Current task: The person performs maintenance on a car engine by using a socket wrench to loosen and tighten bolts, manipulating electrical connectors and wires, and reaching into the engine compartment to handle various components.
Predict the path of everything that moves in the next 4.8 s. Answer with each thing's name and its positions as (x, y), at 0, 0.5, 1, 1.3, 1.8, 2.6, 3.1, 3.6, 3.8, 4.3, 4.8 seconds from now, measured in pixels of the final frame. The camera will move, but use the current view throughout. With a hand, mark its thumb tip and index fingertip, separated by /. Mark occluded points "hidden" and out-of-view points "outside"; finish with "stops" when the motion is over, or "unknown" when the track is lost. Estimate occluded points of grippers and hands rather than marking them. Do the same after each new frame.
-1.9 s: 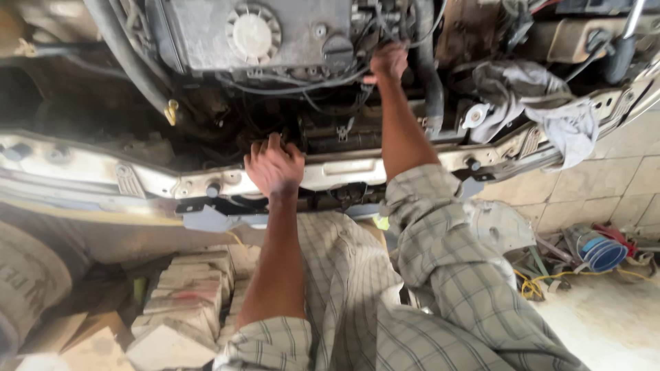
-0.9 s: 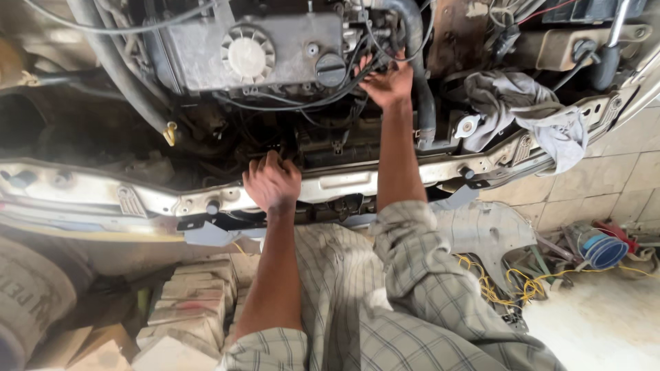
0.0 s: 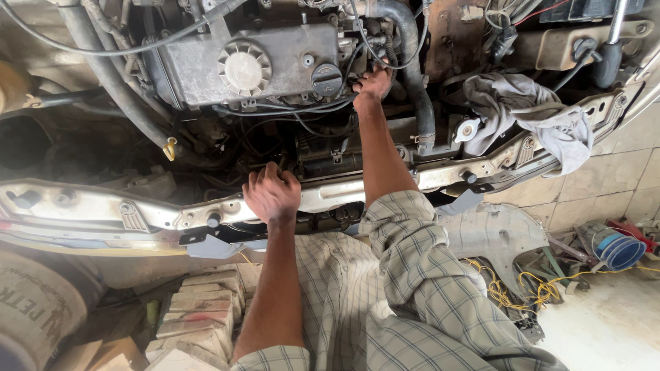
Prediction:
dark metal socket: hidden hidden hidden hidden hidden hidden hidden hidden (391, 106) (359, 167) (324, 183)
left hand: (280, 173)/(276, 169) (278, 176)/(277, 178) (281, 177)/(280, 179) (281, 177)/(280, 179) (285, 175)/(284, 177) (288, 174)/(285, 172) (286, 172)/(280, 170) (273, 165)/(266, 168) (280, 177)/(276, 177) (307, 177)/(289, 172) (313, 197)/(313, 192)
right hand: (385, 59)/(376, 65) (378, 61)/(376, 57) (379, 70)/(382, 79) (375, 73)/(379, 79) (370, 77)/(395, 58) (380, 64)/(394, 59) (383, 68)/(399, 66) (350, 123)/(368, 118) (379, 101)/(392, 105) (353, 171)/(356, 160) (322, 175)/(323, 164)

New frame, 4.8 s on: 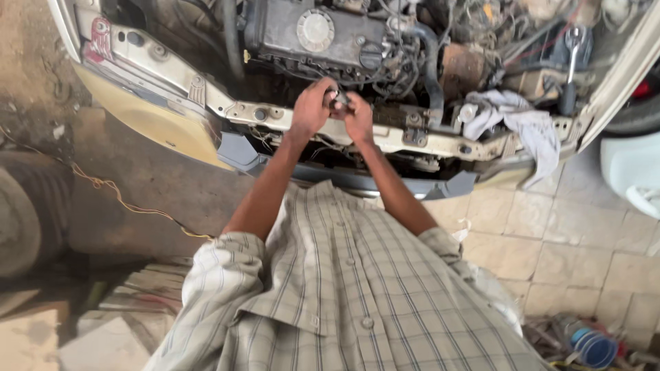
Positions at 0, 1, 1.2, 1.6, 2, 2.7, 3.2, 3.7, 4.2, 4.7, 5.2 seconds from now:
ratchet wrench with black grip: (571, 69) (571, 69) (571, 69) (571, 69) (571, 69) (534, 64) (575, 49) (429, 91) (349, 108) stops
dark metal socket: (338, 100) (343, 105) (346, 98) (360, 92) (354, 83) (360, 80) (344, 72) (320, 58) (326, 62) (331, 62) (330, 57)
left hand: (330, 95)/(332, 88) (334, 90)/(331, 98) (332, 81)/(332, 99) (356, 95)/(360, 82) (362, 81)/(361, 77) (371, 73)/(364, 78) (338, 57)/(343, 71) (311, 38)/(320, 48) (326, 41)/(324, 51) (336, 50)/(335, 63) (332, 48)/(333, 61)
right hand: (336, 104)/(338, 98) (342, 108)/(344, 103) (345, 103)/(345, 96) (353, 96)/(357, 84) (418, 100)/(415, 90) (532, 64)/(553, 51) (588, 36)/(585, 33) (437, 57)/(434, 45) (364, 50)/(352, 65) (353, 57)/(357, 68) (342, 54)/(348, 66)

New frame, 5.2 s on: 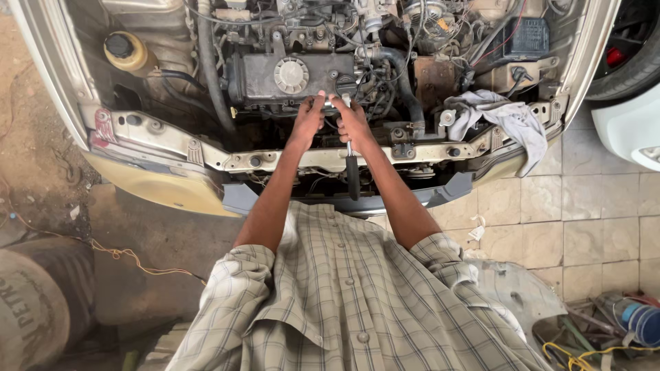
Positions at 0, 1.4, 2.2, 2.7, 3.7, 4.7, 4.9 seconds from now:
dark metal socket: (322, 102) (307, 112) (310, 113) (313, 125) (313, 112) (317, 122) (317, 121)
left hand: (322, 94)/(325, 104) (303, 105)/(310, 109) (310, 108)/(312, 113) (317, 110)/(317, 117) (316, 105)/(319, 108) (318, 117)/(316, 116) (320, 114)/(319, 115)
right hand: (332, 99)/(339, 106) (313, 101)/(321, 99) (324, 99)/(323, 107) (320, 110)/(340, 98) (337, 97)/(332, 115) (327, 118)/(344, 111) (329, 107)/(340, 113)

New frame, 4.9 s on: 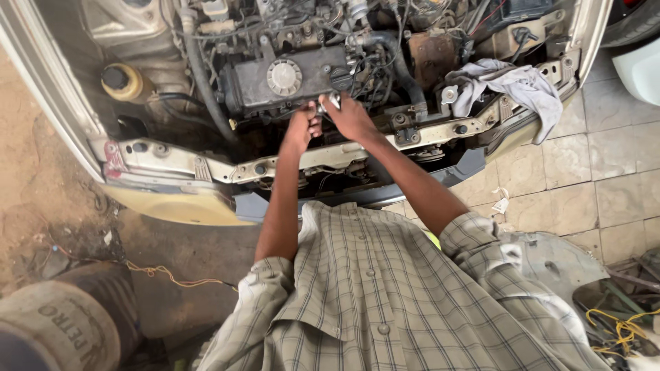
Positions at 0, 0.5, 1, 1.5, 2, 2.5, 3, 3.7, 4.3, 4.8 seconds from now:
ratchet wrench with black grip: (349, 124) (346, 123) (345, 124) (351, 145) (340, 152) (351, 146) (348, 133) (345, 146) (341, 123) (345, 124)
dark metal socket: (313, 115) (309, 119) (309, 115) (301, 107) (308, 109) (311, 107) (313, 105) (306, 112) (307, 110) (308, 121)
left hand: (316, 108)/(314, 109) (310, 112)/(307, 115) (309, 112)/(311, 109) (293, 100)/(303, 104) (300, 103)/(312, 105) (314, 101)/(317, 103) (312, 99)/(319, 105) (306, 107)/(312, 114) (310, 111)/(314, 105) (309, 121)/(307, 117)
right hand: (323, 99)/(336, 103) (319, 117)/(333, 97) (320, 108)/(336, 99) (345, 91)/(343, 109) (324, 94)/(328, 115) (325, 99)/(342, 103) (326, 94)/(341, 95) (312, 100)/(328, 102) (314, 103)/(327, 97) (314, 120)/(326, 100)

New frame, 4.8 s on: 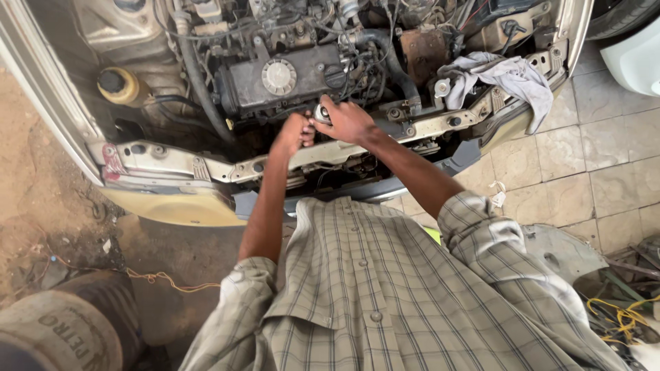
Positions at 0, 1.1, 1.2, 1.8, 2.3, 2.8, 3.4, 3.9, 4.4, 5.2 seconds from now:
ratchet wrench with black grip: (345, 126) (344, 125) (346, 124) (344, 128) (338, 145) (339, 122) (345, 122) (354, 126) (345, 124) (347, 124)
dark metal socket: (308, 124) (312, 110) (308, 118) (306, 117) (304, 106) (304, 107) (306, 108) (306, 123) (306, 100) (303, 111)
left hand: (310, 124)/(308, 120) (312, 110)/(319, 101) (311, 118)/(310, 115) (307, 111)/(314, 115) (300, 103)/(308, 101) (305, 107)/(309, 100) (305, 104)/(313, 102) (306, 118)/(309, 118) (309, 103)/(313, 99) (303, 106)/(312, 111)
right hand: (315, 122)/(326, 102) (318, 104)/(331, 96) (316, 120)/(328, 103) (316, 119)/(330, 108) (305, 94)/(324, 93) (309, 106)/(323, 97) (315, 111)/(330, 99) (317, 135)/(326, 109) (314, 100)/(327, 96) (314, 121)/(326, 103)

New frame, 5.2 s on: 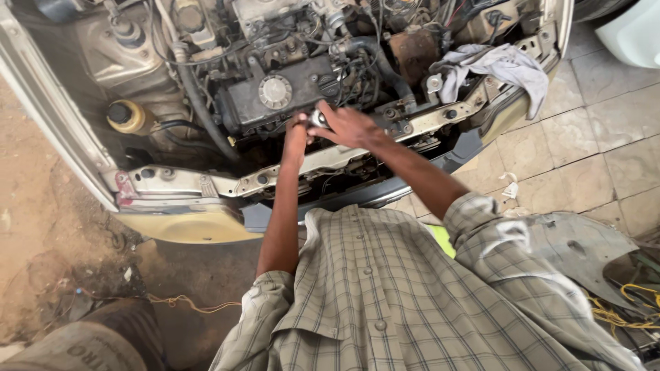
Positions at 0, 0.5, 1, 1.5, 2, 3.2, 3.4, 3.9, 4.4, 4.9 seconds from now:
ratchet wrench with black grip: (345, 129) (350, 139) (349, 147) (350, 125) (403, 154) (515, 11) (506, 13) outside outside outside
dark metal socket: (303, 121) (309, 115) (309, 112) (314, 118) (310, 114) (308, 128) (310, 122) (315, 125) (317, 123) (333, 139)
left hand: (303, 116)/(312, 120) (308, 110)/(317, 111) (305, 111)/(315, 112) (314, 111)/(319, 112) (304, 103)/(306, 108) (313, 123)/(301, 127) (318, 118)/(305, 118) (321, 119)/(309, 118) (323, 117)/(313, 121) (331, 129)/(331, 141)
right hand: (313, 129)/(324, 111) (315, 108)/(331, 101) (312, 105)/(327, 107) (319, 123)/(333, 110) (399, 111)/(399, 115) outside outside outside (364, 124)/(361, 115) (338, 138)/(337, 140)

